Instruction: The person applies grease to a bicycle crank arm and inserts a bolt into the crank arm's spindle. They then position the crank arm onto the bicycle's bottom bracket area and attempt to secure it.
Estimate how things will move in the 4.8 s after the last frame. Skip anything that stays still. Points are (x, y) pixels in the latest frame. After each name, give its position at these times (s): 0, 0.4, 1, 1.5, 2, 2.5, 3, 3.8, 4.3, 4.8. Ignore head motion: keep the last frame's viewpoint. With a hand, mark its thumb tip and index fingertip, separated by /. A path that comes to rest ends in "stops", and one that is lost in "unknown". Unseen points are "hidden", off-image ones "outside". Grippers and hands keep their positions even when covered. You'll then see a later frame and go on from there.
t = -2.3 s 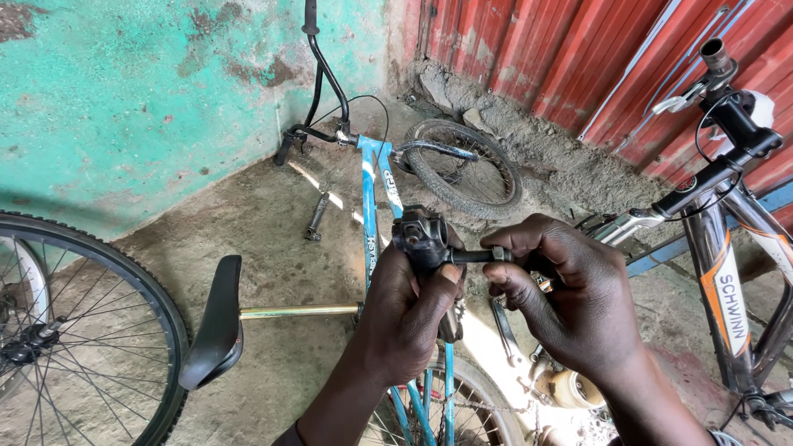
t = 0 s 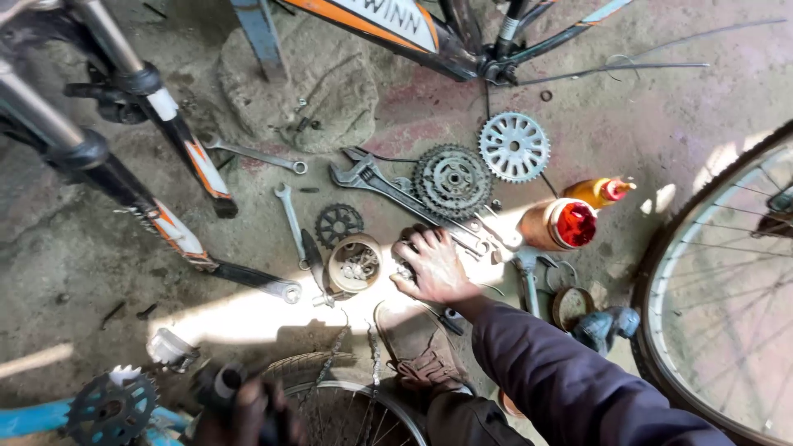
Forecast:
black crank arm: (226, 387) (223, 262) (255, 246) (253, 271) stops
bunch of nuts and washers: (411, 268) (410, 260) (412, 257) (420, 248) (381, 253) (423, 264) (430, 262) (421, 258) (410, 253) (402, 262)
left hand: (253, 381)/(261, 354) (247, 259)/(239, 266) (319, 273)/(280, 239) (377, 337)/(320, 303) (356, 301)/(340, 260) (358, 297)/(344, 258) (363, 296)/(347, 254) (370, 303)/(351, 256) (374, 301)/(351, 253) (377, 300)/(350, 251)
right hand: (391, 281)/(397, 252) (393, 271)/(398, 248) (394, 268)/(396, 252) (406, 245)/(413, 228) (346, 259)/(354, 248) (321, 287)/(334, 285) (451, 274)/(456, 261) (409, 294)/(440, 247) (399, 293)/(405, 235) (399, 284)/(397, 251)

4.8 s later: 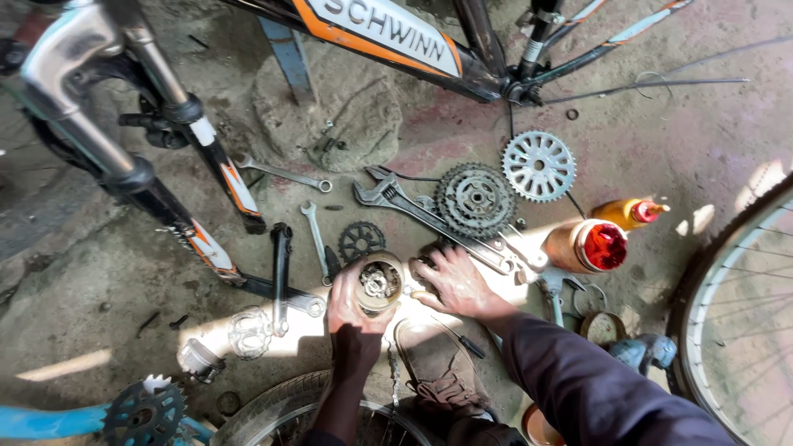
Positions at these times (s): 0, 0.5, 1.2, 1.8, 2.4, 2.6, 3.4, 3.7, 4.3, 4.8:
bunch of nuts and washers: (419, 275) (420, 276) (427, 262) (441, 285) (448, 279) (452, 276) (429, 273) (434, 273) (411, 271) (438, 275)
left hand: (393, 313)/(368, 264) (391, 311)/(362, 262) (390, 310)/(366, 261) (381, 298)/(363, 268) (395, 305)/(363, 262) stops
right hand: (415, 296)/(414, 264) (416, 284)/(424, 273) (397, 269)/(406, 258) (352, 288)/(357, 285) (465, 273)/(475, 262) (448, 295)/(473, 265) (422, 298)/(430, 250) (434, 290)/(438, 257) (400, 283)/(411, 274) (447, 294)/(469, 258)

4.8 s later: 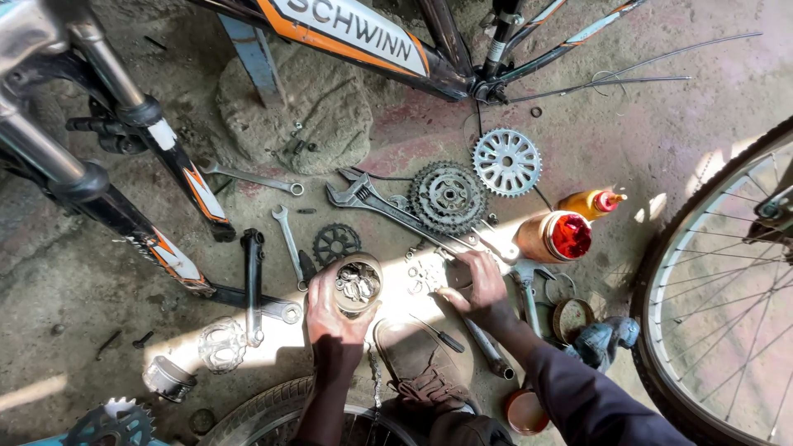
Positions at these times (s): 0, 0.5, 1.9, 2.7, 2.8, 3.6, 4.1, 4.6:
tan plastic parts jar: (357, 285) (363, 280) (360, 288) (361, 287) (361, 284) (363, 284) (374, 280) (371, 288)
bunch of nuts and washers: (426, 273) (424, 265) (398, 275) (411, 282) (411, 280) (427, 266) (430, 248) (373, 292)
left hand: (386, 308)/(344, 264) (388, 308)/(348, 267) (359, 307)/(320, 276) (372, 318)/(345, 317) (370, 323)/(350, 331) (386, 304)/(351, 260) (390, 300)/(359, 258) (369, 284)/(358, 257)
right hand: (435, 292)/(456, 254) (415, 296)/(425, 247) (407, 313)/(401, 269) (403, 287)/(407, 271) (407, 286)/(408, 274) (420, 262)/(420, 257) (400, 242)/(405, 239) (359, 284)/(356, 279)

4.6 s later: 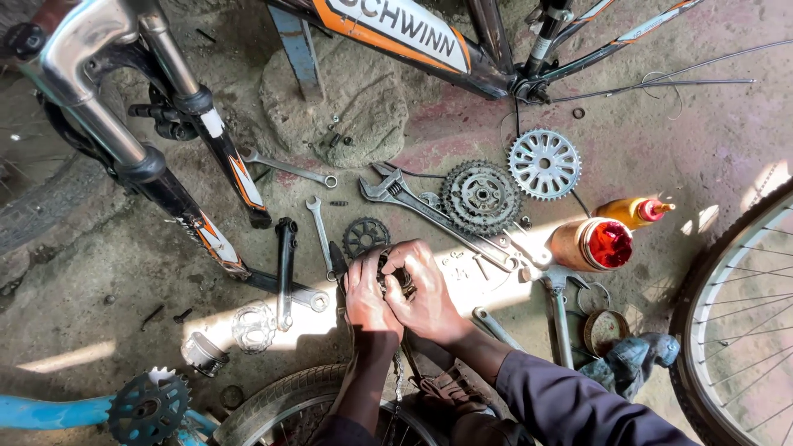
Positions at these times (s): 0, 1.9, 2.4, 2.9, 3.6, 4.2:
left hand: (392, 273)/(383, 246) (407, 290)/(381, 244) (401, 287)/(383, 245) (397, 287)/(379, 245) (414, 295)/(381, 243) (405, 278)/(382, 241)
right hand: (384, 270)/(382, 265) (454, 274)/(454, 271) (401, 270)/(396, 265) (508, 239)/(528, 227) (511, 213)/(511, 214) (448, 279)/(454, 252)

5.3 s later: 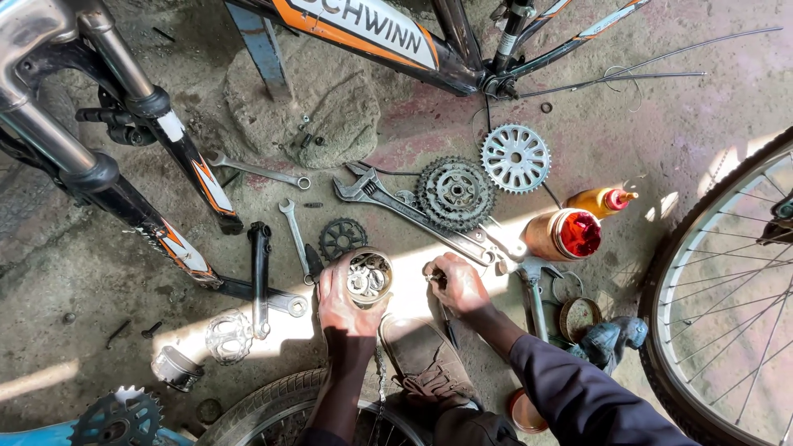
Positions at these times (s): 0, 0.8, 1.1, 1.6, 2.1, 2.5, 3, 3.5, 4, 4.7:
tan plastic parts jar: (367, 278) (371, 277) (368, 276) (365, 280) (371, 278) (373, 277) (389, 282) (514, 273) (542, 323) (437, 323)
bunch of nuts and washers: (365, 279) (371, 277) (368, 277) (364, 280) (369, 279) (372, 278) (388, 283) (530, 275) (560, 329) (444, 326)
red-brown jar lid: (527, 410) (527, 410) (527, 410) (527, 410) (527, 410) (527, 410) (527, 410) (527, 410) (527, 410) (529, 387)
left hand: (387, 285)/(358, 245) (393, 291)/(363, 248) (394, 291)/(363, 247) (395, 296)/(362, 250) (397, 298)/(361, 251) (395, 297)/(358, 252) (407, 301)/(374, 254) (465, 301)/(430, 245) (477, 313)/(464, 291) (392, 307)/(405, 289)
right hand: (431, 282)/(429, 271) (406, 277)/(400, 266) (444, 272)/(437, 268) (391, 280)/(392, 274) (478, 286)/(481, 287) (426, 285)/(426, 284) (408, 321)/(414, 249) (491, 295)/(550, 233) (519, 350)/(572, 291) (507, 396)/(514, 351)

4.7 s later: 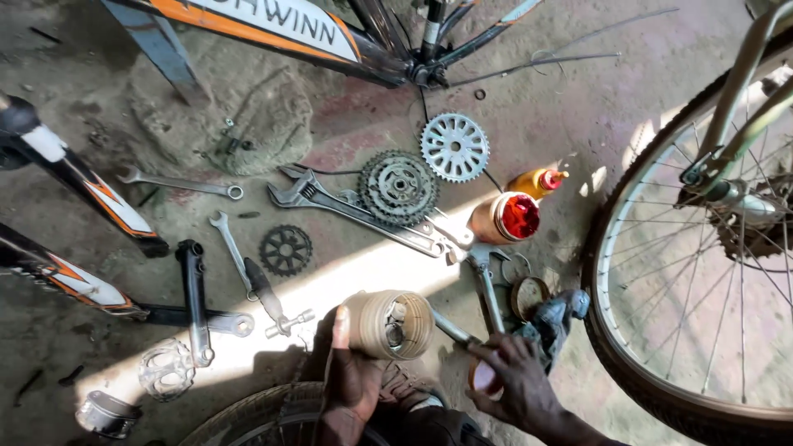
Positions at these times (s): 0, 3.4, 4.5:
black crank arm: (196, 302) hidden outside
right hand: (470, 390)/(472, 344) (211, 319)/(210, 307) unknown

